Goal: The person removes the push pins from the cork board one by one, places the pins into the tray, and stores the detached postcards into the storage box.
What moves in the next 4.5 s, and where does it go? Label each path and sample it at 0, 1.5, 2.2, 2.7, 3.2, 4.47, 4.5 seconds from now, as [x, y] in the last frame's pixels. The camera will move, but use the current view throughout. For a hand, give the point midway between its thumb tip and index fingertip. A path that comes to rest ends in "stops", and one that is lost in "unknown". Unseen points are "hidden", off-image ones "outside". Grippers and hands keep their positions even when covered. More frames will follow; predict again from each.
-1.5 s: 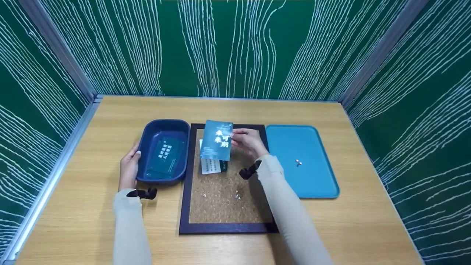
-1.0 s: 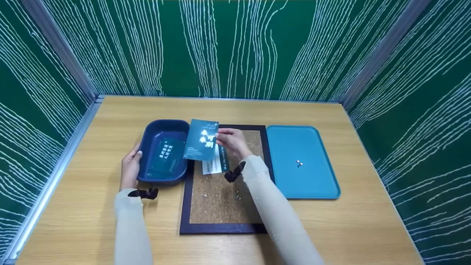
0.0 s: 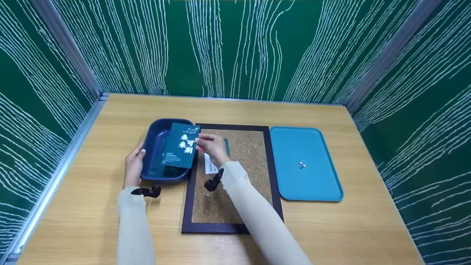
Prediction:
teal postcard with large white Chinese characters: [181, 146] [170, 147] [171, 148] [170, 148] [173, 155] stops
right hand: [206, 136] [194, 138] [194, 138] [194, 138] [191, 140] [202, 139] [203, 138]

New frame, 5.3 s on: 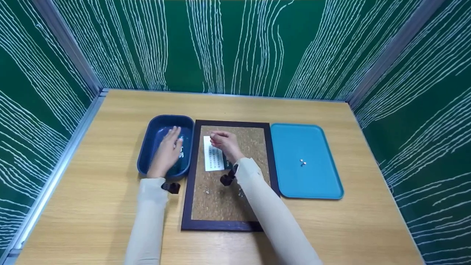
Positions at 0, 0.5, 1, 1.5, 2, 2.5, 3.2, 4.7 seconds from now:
left hand: [191, 132] [218, 139] [229, 146] [232, 150] [232, 152] stops
right hand: [221, 133] [231, 133] [232, 134] [231, 137] [228, 137] stops

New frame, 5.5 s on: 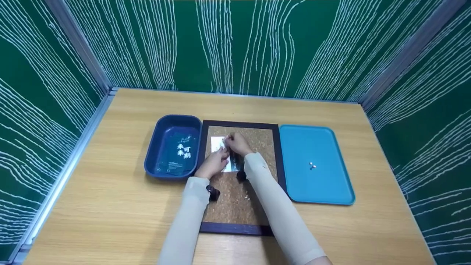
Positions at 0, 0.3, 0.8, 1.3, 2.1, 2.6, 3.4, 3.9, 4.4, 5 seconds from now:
small push pin: [224, 139] [224, 139] [231, 139] [239, 138] [264, 136] [277, 136] [299, 140] [306, 142] [308, 142] [306, 160]
right hand: [235, 140] [235, 139] [241, 139] [251, 139] [275, 136] [289, 136] [310, 139] [316, 142] [318, 141] [321, 143]

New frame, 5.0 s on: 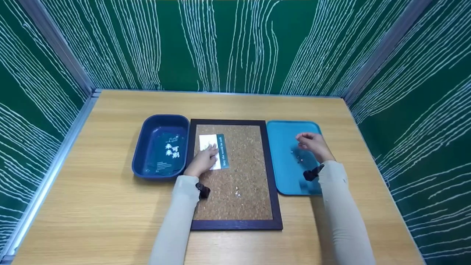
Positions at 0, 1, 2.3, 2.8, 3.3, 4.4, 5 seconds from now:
right hand: [306, 136] [304, 134] [280, 127] [262, 130] [250, 134] [241, 139] [240, 140]

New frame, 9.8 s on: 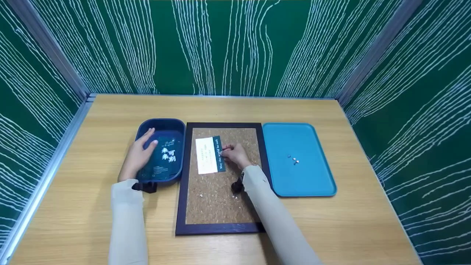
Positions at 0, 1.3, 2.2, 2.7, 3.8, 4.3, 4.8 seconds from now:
white postcard with a teal stripe: [210, 155] [210, 155] [210, 154] [210, 151] [197, 140] [181, 141] [167, 145]
left hand: [165, 133] [142, 143] stops
right hand: [232, 150] [232, 151] [232, 150] [232, 147] [220, 137] [205, 137] [191, 141]

